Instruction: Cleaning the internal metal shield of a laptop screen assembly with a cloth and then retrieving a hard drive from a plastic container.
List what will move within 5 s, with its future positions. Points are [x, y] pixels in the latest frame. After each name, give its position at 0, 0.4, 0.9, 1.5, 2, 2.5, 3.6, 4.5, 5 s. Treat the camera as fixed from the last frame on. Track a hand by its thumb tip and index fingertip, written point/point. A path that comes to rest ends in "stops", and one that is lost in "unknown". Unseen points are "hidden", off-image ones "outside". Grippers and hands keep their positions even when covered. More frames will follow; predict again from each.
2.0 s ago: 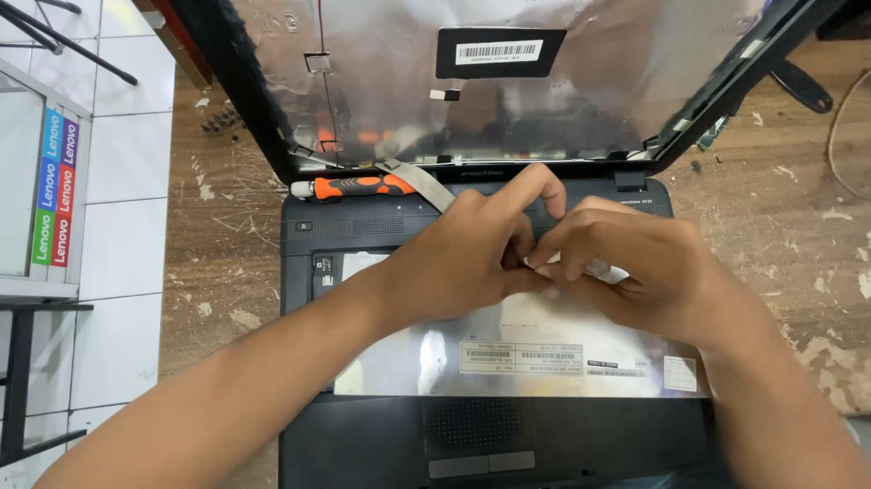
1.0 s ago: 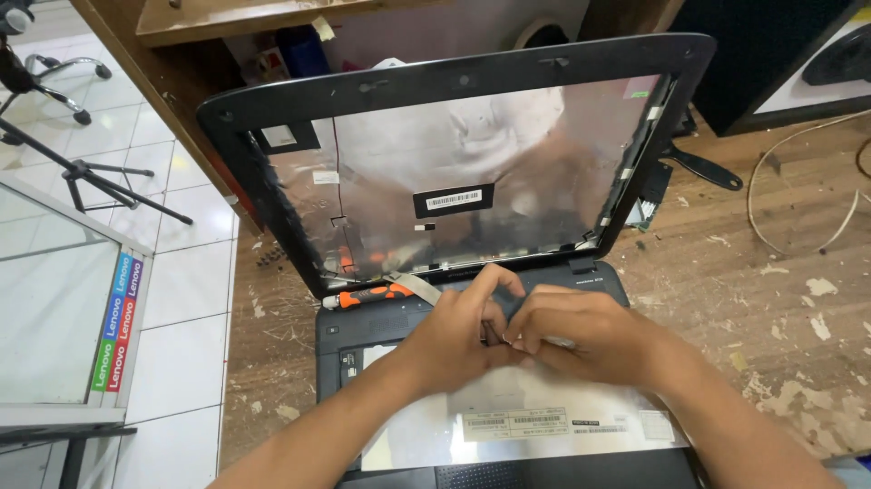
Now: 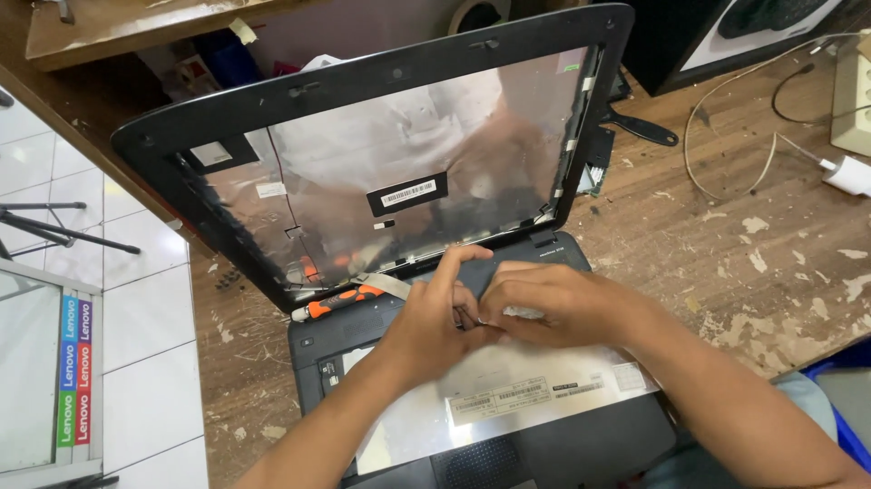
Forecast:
crumpled white cleaning cloth: [523, 314] [525, 306] [527, 296] [531, 283] [504, 293] [496, 298] [504, 303] [501, 295] [506, 295]
left hand: [499, 341]/[490, 263] [506, 340]/[491, 266] [508, 338]/[500, 276] [496, 327]/[488, 263] [498, 326]/[483, 264] [497, 331]/[485, 269] [488, 331]/[481, 262] [483, 294]/[472, 251] [481, 308]/[473, 242]
right hand: [491, 325]/[493, 328] [498, 316]/[500, 322] [510, 302]/[513, 311] [517, 291]/[525, 301] [500, 299]/[505, 304] [489, 304]/[488, 306] [489, 303]/[475, 312] [487, 297]/[454, 303] [499, 286]/[463, 301]

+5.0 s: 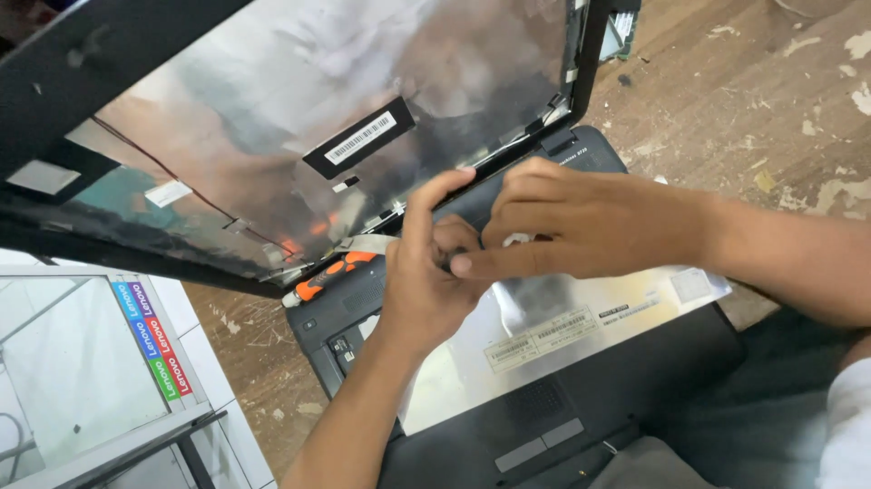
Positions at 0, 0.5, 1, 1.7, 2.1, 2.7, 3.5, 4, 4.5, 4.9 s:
crumpled white cleaning cloth: [519, 240] [520, 233] [522, 224] hidden hidden [560, 212] [554, 209] [537, 236] [487, 257] [486, 259]
left hand: [492, 253]/[465, 175] [536, 257]/[471, 175] [526, 265]/[463, 179] [526, 274]/[483, 189] [529, 285]/[492, 205] [526, 277]/[492, 250] [525, 275]/[490, 254] [527, 279]/[480, 217] stops
right hand: [510, 222]/[463, 268] [512, 226]/[475, 242] [504, 235]/[472, 217] [520, 250]/[487, 247] [517, 259]/[484, 258] [521, 238]/[500, 234] [521, 232]/[513, 228] [503, 254]/[495, 249] [513, 270]/[500, 266] [511, 269]/[511, 269]

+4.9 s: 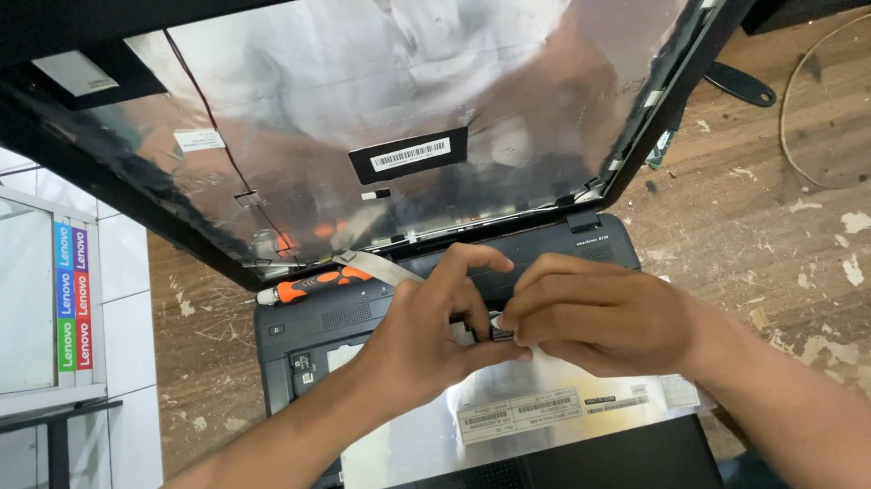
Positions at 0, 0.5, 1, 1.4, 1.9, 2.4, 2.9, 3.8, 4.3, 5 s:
crumpled white cleaning cloth: [499, 322] [500, 326] [498, 326] [509, 324] [519, 318] [518, 299] [578, 309] [588, 292] [570, 303] [558, 303]
left hand: [528, 358]/[502, 272] [527, 358]/[506, 272] [527, 358]/[506, 272] [527, 359]/[506, 272] [529, 360]/[505, 270] [529, 359]/[507, 271] [529, 361]/[509, 272] [528, 357]/[501, 314] [527, 355]/[502, 309] [528, 354]/[495, 314]
right hand: [523, 340]/[522, 339] [521, 345]/[515, 345] [515, 339]/[519, 344] [529, 339]/[533, 344] [536, 330]/[534, 330] [533, 313]/[533, 319] [530, 322]/[521, 313] [535, 307]/[530, 295] [516, 313]/[522, 312] [513, 321]/[515, 315]

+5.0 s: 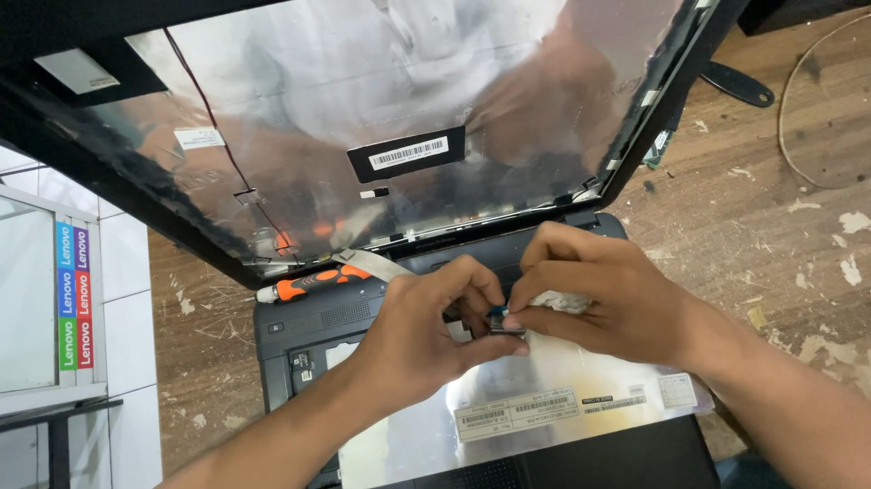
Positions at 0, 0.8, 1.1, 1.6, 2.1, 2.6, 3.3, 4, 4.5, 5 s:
crumpled white cleaning cloth: [555, 302] [573, 305] [569, 323] [558, 310] [547, 317] [556, 318] [551, 324] [561, 324] [558, 329] [552, 327]
left hand: [525, 352]/[493, 312] [526, 350]/[488, 314] [526, 349]/[492, 311] [524, 349]/[487, 307] [519, 355]/[484, 298] [519, 353]/[485, 295] [520, 357]/[489, 293] [520, 357]/[496, 291] stops
right hand: [511, 319]/[513, 313] [523, 320]/[527, 310] [545, 327]/[524, 323] [526, 320]/[518, 317] [514, 320]/[512, 325] [518, 321]/[520, 324] [510, 328]/[511, 329] [519, 328]/[520, 331] [521, 332]/[514, 338] [511, 329]/[502, 329]

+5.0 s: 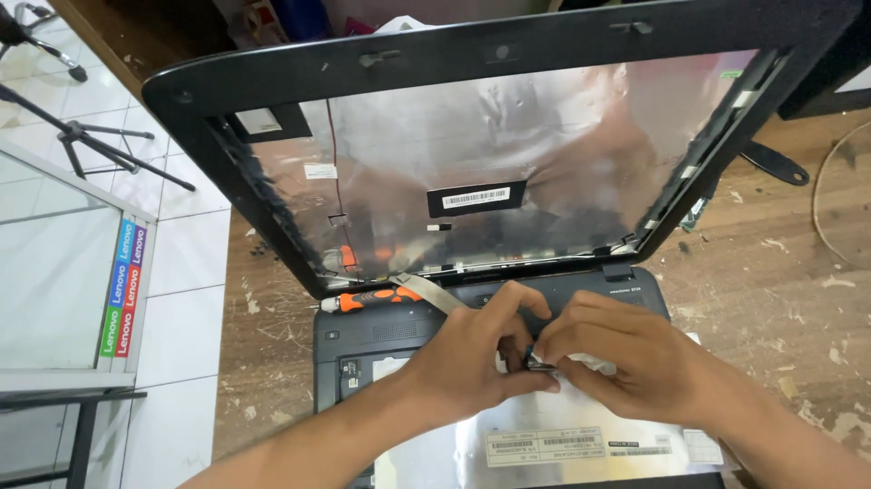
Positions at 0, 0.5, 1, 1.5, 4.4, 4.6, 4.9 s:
crumpled white cleaning cloth: [591, 363] [587, 363] [587, 367] [586, 370] hidden hidden [609, 341]

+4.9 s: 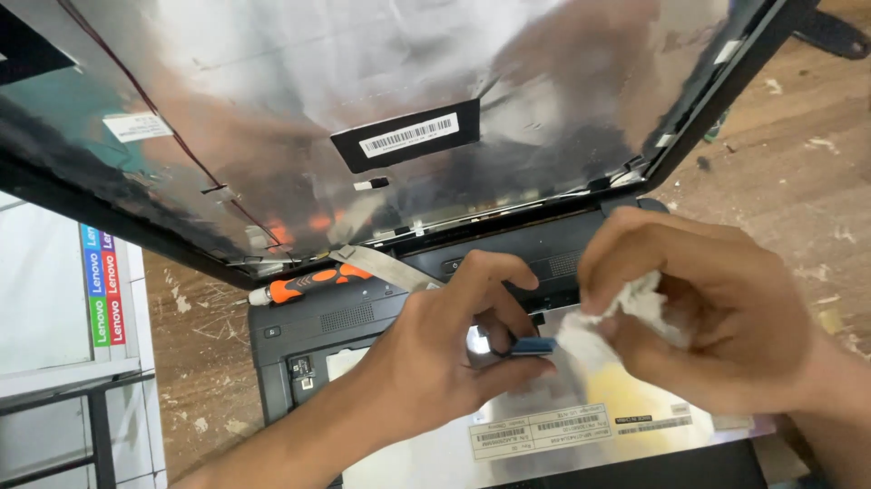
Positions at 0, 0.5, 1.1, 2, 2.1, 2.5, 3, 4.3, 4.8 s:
crumpled white cleaning cloth: [619, 319] [572, 338] [600, 316] [594, 340] [598, 344] [605, 350] [592, 355] [588, 353] [608, 329]
left hand: [548, 376]/[526, 289] [554, 374]/[517, 275] [553, 371]/[516, 275] [550, 360]/[512, 269] [551, 360]/[512, 268] [534, 357]/[512, 267] [508, 354]/[511, 265] [511, 360]/[523, 288] [533, 342]/[530, 312]
right hand: [597, 319]/[592, 314] [531, 346]/[525, 335] [561, 313]/[553, 306] [547, 351]/[521, 350] [552, 351]/[523, 362] [552, 363]/[528, 367] [547, 376]/[537, 361] [545, 366]/[556, 355] [558, 330]/[560, 331]

